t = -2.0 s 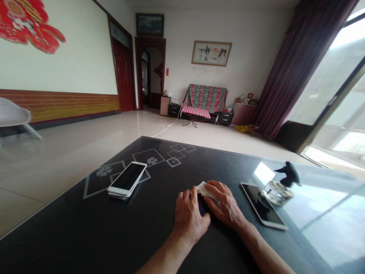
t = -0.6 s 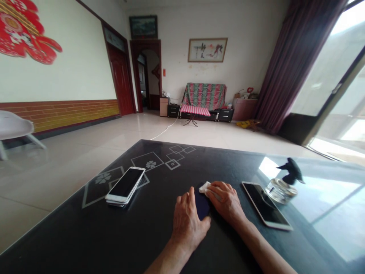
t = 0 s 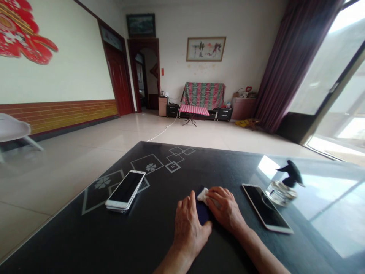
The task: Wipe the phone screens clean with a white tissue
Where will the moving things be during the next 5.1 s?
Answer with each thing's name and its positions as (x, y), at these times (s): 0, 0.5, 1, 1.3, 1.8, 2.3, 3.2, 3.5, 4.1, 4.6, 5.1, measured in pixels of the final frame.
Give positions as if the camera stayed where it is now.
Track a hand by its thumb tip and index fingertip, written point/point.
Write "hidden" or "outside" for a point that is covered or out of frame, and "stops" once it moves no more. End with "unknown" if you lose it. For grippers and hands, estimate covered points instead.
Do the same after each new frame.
white tissue: (203, 195) (205, 199) (205, 200) (205, 201) (204, 200) (195, 206) (194, 215) (196, 198) (192, 206) (194, 211) (204, 192)
left hand: (203, 220)/(193, 191) (203, 219)/(192, 192) (203, 219)/(192, 193) (203, 220)/(193, 193) (197, 228)/(189, 198) stops
right hand: (209, 199)/(205, 197) (212, 206)/(208, 202) (212, 206)/(207, 203) (211, 206)/(207, 203) (210, 206)/(207, 201) (201, 211)/(197, 208) (199, 220)/(194, 220) (200, 201)/(197, 202) (197, 210)/(192, 209) (201, 217)/(194, 214) (208, 194)/(204, 193)

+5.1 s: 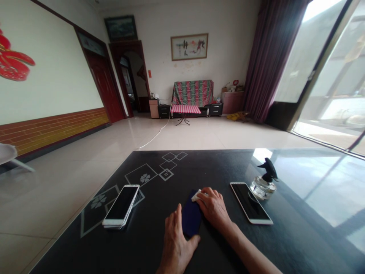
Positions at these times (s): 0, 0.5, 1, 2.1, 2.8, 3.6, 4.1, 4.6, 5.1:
white tissue: (196, 196) (194, 219) (192, 224) (197, 193) (185, 229) (188, 195) (181, 217) (189, 191) (182, 210)
left hand: (191, 232)/(180, 204) (185, 238)/(180, 205) (175, 227)/(181, 206) (174, 228)/(181, 205) (174, 229)/(181, 206) (172, 230)/(181, 205) (175, 229)/(181, 204) (173, 234)/(180, 203) (174, 229)/(177, 200)
right hand: (199, 198)/(195, 197) (198, 221)/(193, 222) (198, 229)/(192, 227) (200, 194)/(198, 196) (189, 236)/(185, 233) (192, 198)/(188, 199) (185, 221)/(182, 219) (192, 192)/(190, 192) (185, 215)/(181, 214)

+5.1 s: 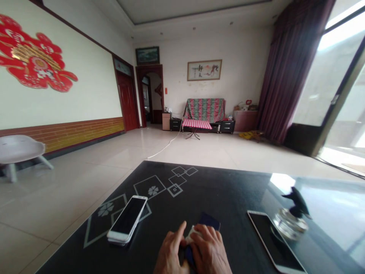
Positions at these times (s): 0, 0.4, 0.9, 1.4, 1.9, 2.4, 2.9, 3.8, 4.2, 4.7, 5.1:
white tissue: (190, 235) (186, 242) (195, 253) (199, 259) (193, 262) (211, 239) (215, 222) (198, 214) (207, 222) (206, 230) (200, 221)
dark blue phone: (203, 238) (204, 239) (203, 235) (203, 237) (202, 236) (202, 242) (203, 241) (203, 244) (201, 243) (200, 243) (200, 248)
left hand: (180, 258)/(186, 222) (180, 259)/(186, 222) (179, 259)/(188, 225) (179, 258)/(187, 224) (178, 254)/(187, 225) (181, 255)/(189, 226) (181, 256)/(190, 226) stops
right hand: (194, 242)/(189, 241) (189, 248)/(185, 247) (201, 259)/(195, 259) (208, 267)/(199, 264) (201, 269)/(191, 266) (217, 241)/(210, 240) (220, 226)/(214, 223) (203, 213)/(199, 213) (214, 225)/(207, 224) (213, 234)/(205, 232) (206, 224)/(199, 222)

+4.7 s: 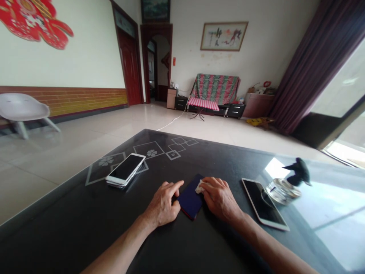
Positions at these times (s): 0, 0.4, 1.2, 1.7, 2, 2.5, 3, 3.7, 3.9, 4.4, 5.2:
white tissue: (200, 187) (195, 181) (189, 185) (184, 189) (188, 188) (192, 190) (188, 200) (195, 179) (192, 185) (198, 196) (201, 183)
left hand: (174, 202)/(185, 184) (174, 202)/(185, 184) (174, 202)/(186, 183) (174, 206)/(185, 184) (174, 207)/(184, 184) (175, 206)/(184, 184) (176, 204)/(184, 183) (177, 205)/(185, 184) (177, 205)/(185, 184) (177, 206)/(184, 185) (194, 219)/(185, 184)
right hand: (206, 191)/(198, 189) (201, 183)/(194, 181) (196, 188)/(189, 186) (191, 192)/(185, 191) (194, 191)/(188, 189) (197, 193)/(191, 191) (195, 204)/(187, 201) (198, 181)/(194, 181) (197, 186)/(192, 185) (204, 200)/(199, 196) (206, 186)/(202, 184)

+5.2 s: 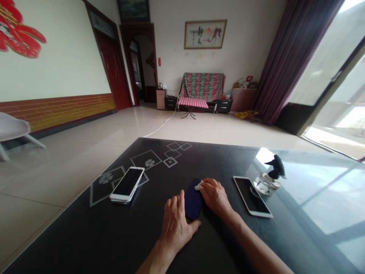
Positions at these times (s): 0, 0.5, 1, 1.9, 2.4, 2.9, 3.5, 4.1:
white tissue: (198, 186) (204, 192) (199, 196) (187, 198) (179, 202) (187, 219) (180, 205) (186, 211)
dark blue phone: (193, 199) (196, 203) (197, 207) (200, 208) (201, 204) stops
left hand: (195, 221)/(185, 191) (187, 221)/(187, 189) (185, 224)/(185, 190) (184, 223)/(181, 187) (184, 223)/(180, 188) (172, 215)/(182, 192) (171, 212)/(180, 190) (170, 212)/(180, 191)
right hand: (203, 189)/(199, 187) (209, 193)/(206, 192) (203, 197)/(199, 197) (192, 200)/(188, 199) (184, 203)/(180, 202) (191, 219)/(187, 218) (185, 205)/(181, 206) (191, 212)/(187, 213)

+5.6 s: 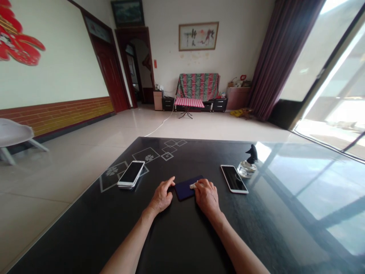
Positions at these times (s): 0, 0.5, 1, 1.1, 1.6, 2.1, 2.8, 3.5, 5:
white tissue: (193, 186) (189, 185) (192, 187) (198, 184) (183, 183) (192, 180) (175, 190) (194, 178) (175, 187)
right hand: (197, 187)/(194, 188) (193, 186)/(191, 187) (195, 189)/(193, 189) (201, 186)/(199, 186) (186, 184)/(185, 185) (195, 180)/(194, 181) (180, 191)/(176, 191) (197, 179)/(196, 177) (178, 187)/(175, 189)

